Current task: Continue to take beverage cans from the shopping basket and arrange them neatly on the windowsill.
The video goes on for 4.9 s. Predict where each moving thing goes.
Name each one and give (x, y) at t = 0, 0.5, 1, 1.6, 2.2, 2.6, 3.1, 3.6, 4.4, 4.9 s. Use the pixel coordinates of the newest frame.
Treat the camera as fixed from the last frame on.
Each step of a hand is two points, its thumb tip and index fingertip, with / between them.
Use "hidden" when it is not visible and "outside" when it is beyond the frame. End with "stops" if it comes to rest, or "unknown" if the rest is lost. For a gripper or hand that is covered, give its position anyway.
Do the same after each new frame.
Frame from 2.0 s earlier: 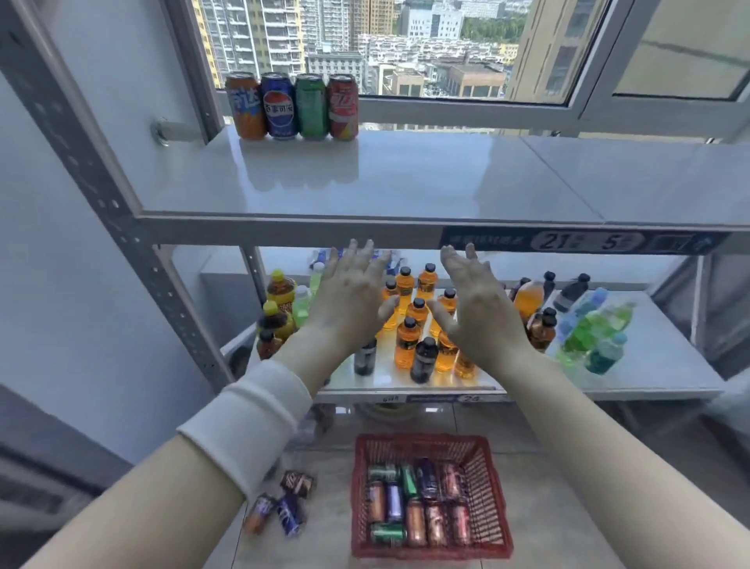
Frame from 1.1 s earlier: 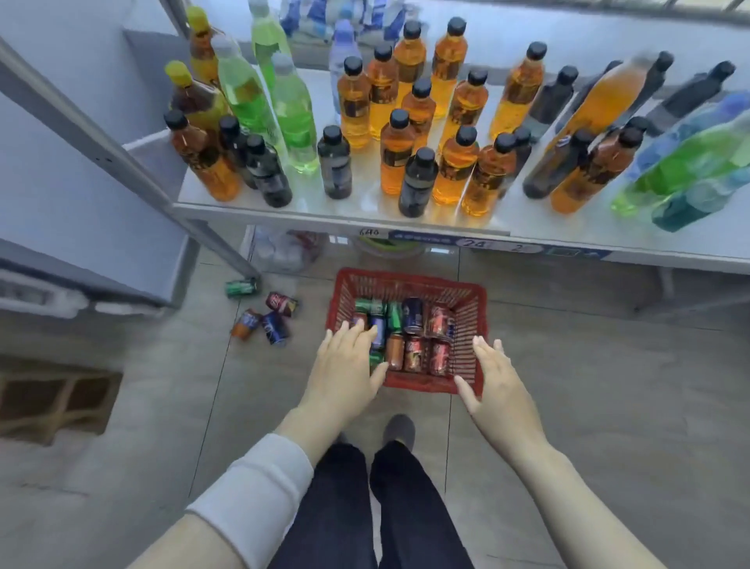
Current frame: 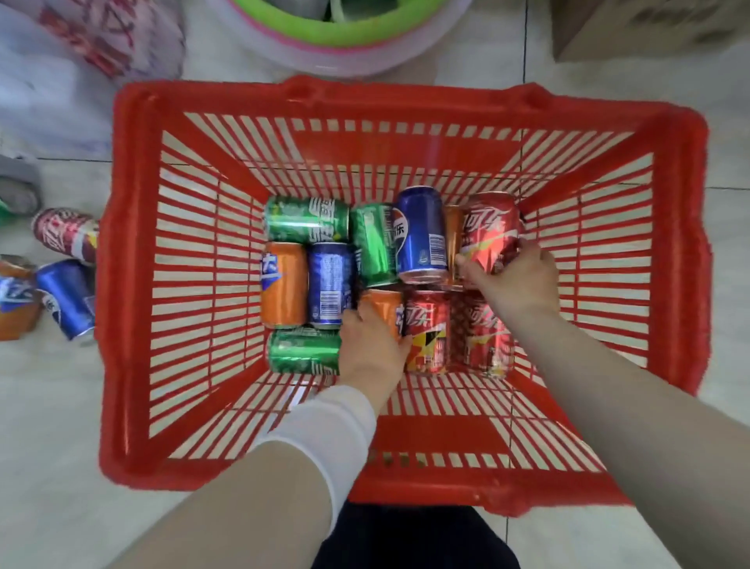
orange Fanta can: (383, 319) (403, 326) (414, 390) hidden hidden hidden hidden hidden hidden hidden
red Coca-Cola can: (489, 232) (488, 239) (512, 354) hidden hidden hidden hidden hidden hidden hidden
left hand: (409, 333)/(362, 298) (425, 331)/(375, 308) (412, 376)/(421, 357) unknown
right hand: (457, 254)/(520, 242) (453, 247)/(507, 238) (484, 370)/(485, 349) unknown

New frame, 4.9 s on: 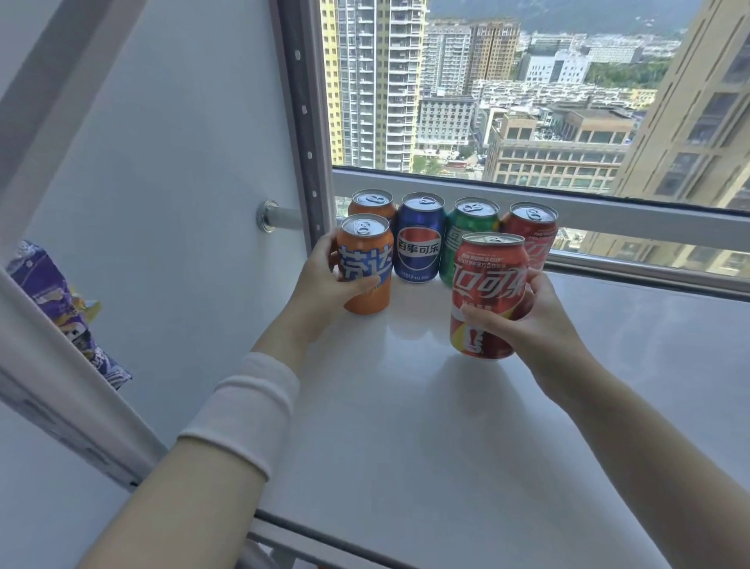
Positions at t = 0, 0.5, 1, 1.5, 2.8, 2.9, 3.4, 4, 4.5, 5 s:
red Coca-Cola can: (487, 296) (481, 302) (488, 307) (501, 310) (533, 282) stops
left hand: (375, 283)/(352, 232) (386, 288)/(338, 242) (382, 282)/(336, 239) (380, 281)/(334, 237) (495, 277)/(481, 230) (495, 279)/(481, 232) (471, 296)/(472, 262) (481, 308)/(482, 270) (502, 366)/(496, 318) outside
right hand: (459, 316)/(491, 268) (451, 323)/(482, 274) (457, 324)/(490, 278) (469, 328)/(496, 288) (505, 300)/(555, 259) (505, 299)/(554, 258) (508, 299)/(554, 259) (509, 298)/(554, 257) (548, 344)/(616, 295) outside

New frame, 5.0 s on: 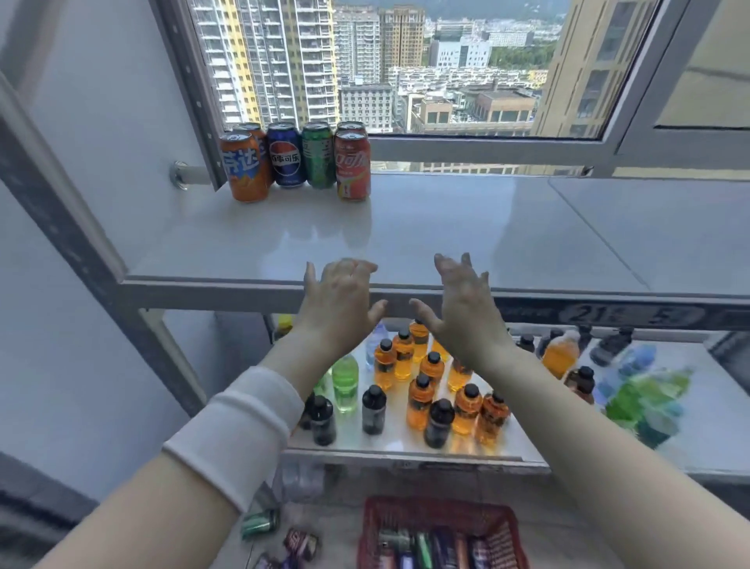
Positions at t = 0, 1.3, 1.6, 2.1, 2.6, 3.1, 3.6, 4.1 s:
green Sprite can: (422, 547) (422, 547) (422, 547) (422, 547) (422, 547) (430, 551) (436, 563) (447, 563)
blue Pepsi can: (443, 548) (443, 548) (443, 548) (443, 548) (444, 548) (446, 549) (467, 559) outside
left hand: (385, 295)/(373, 257) (451, 562)/(436, 507) outside/(449, 552) outside outside/(422, 534) outside/(429, 526) outside/(433, 543) (445, 558)/(447, 561)
right hand: (411, 295)/(438, 249) outside/(538, 513) outside/(557, 546) outside (437, 546)/(456, 549) (438, 548)/(453, 547) (463, 559)/(472, 557) outside/(471, 566)

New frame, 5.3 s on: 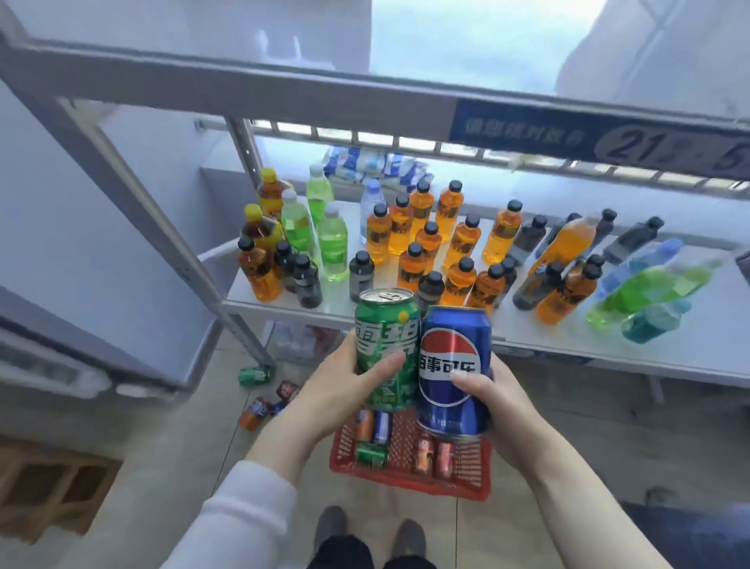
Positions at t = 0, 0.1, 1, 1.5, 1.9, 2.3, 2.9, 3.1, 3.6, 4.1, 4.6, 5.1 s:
green Sprite can: (387, 350) (351, 321) outside outside outside outside outside outside outside outside outside outside
blue Pepsi can: (454, 372) (425, 347) outside outside outside outside outside outside outside outside outside outside
left hand: (412, 353)/(398, 332) (380, 324)/(370, 304) outside outside outside outside outside outside outside outside outside outside
right hand: (445, 380)/(428, 345) (413, 359)/(402, 318) outside outside outside outside outside outside outside outside outside outside

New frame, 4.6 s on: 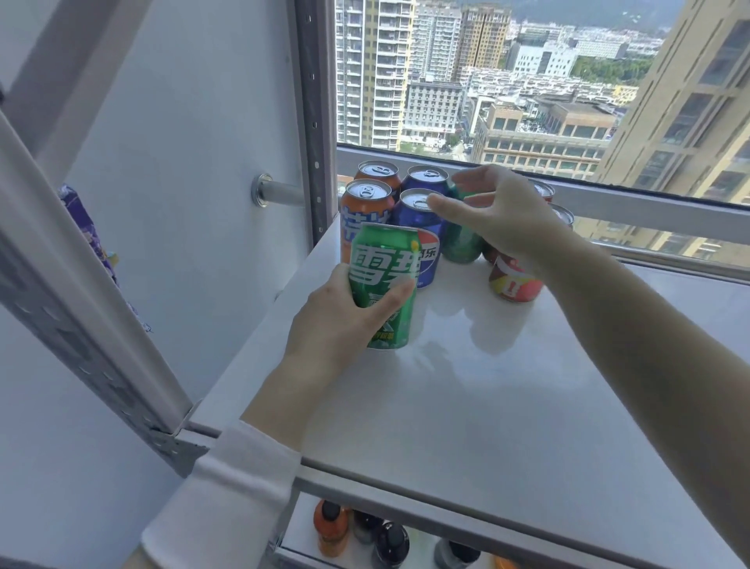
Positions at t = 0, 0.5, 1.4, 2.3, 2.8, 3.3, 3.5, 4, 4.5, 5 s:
green Sprite can: (383, 285) (486, 258) (476, 246) stops
left hand: (414, 279)/(379, 272) (519, 277)/(454, 258) (431, 224)/(433, 190) (429, 224)/(431, 193) (435, 239)/(435, 188) (436, 236)/(432, 184) (436, 237)/(431, 184) (439, 228)/(433, 181) (510, 303)/(503, 240) outside
right hand: (422, 199)/(448, 181) (469, 240)/(482, 204) (467, 242)/(469, 199) (461, 241)/(467, 193) (464, 243)/(463, 192) (466, 238)/(471, 191) (465, 239)/(469, 192) (463, 226)/(477, 179) (563, 323)/(585, 262) outside

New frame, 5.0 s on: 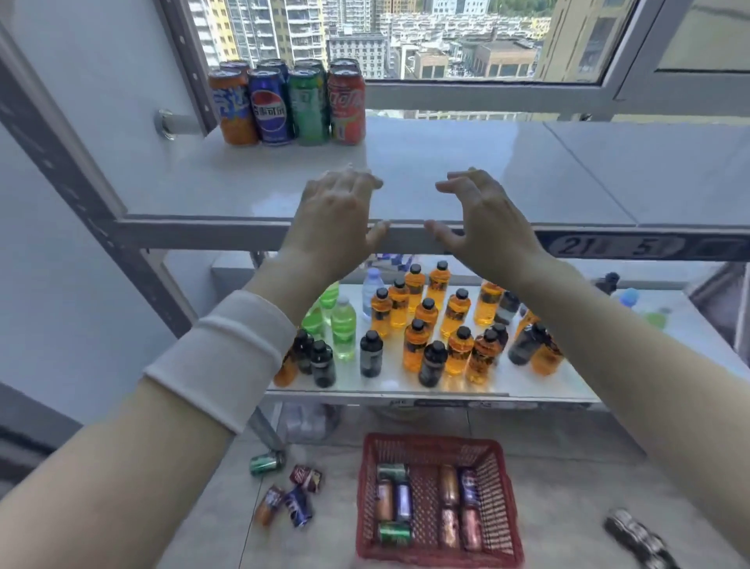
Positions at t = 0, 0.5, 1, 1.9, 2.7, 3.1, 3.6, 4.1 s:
orange Fanta can: (449, 485) (449, 485) (449, 485) (449, 485) (445, 483) (442, 481) (458, 480) (421, 490)
blue Pepsi can: (469, 487) (469, 487) (469, 487) (469, 487) (463, 486) (460, 484) (484, 483) (481, 493)
left hand: (385, 217)/(376, 174) (411, 361)/(402, 320) (456, 477)/(446, 447) (443, 517)/(435, 509) (453, 487)/(442, 480) (444, 485)/(440, 481) (464, 492)/(458, 480) (423, 487)/(412, 468)
right hand: (426, 219)/(439, 178) (461, 387)/(475, 349) (518, 501)/(519, 470) (464, 510)/(473, 504) (460, 490)/(472, 485) (455, 487)/(459, 484) (477, 492)/(482, 481) (472, 507)/(470, 478)

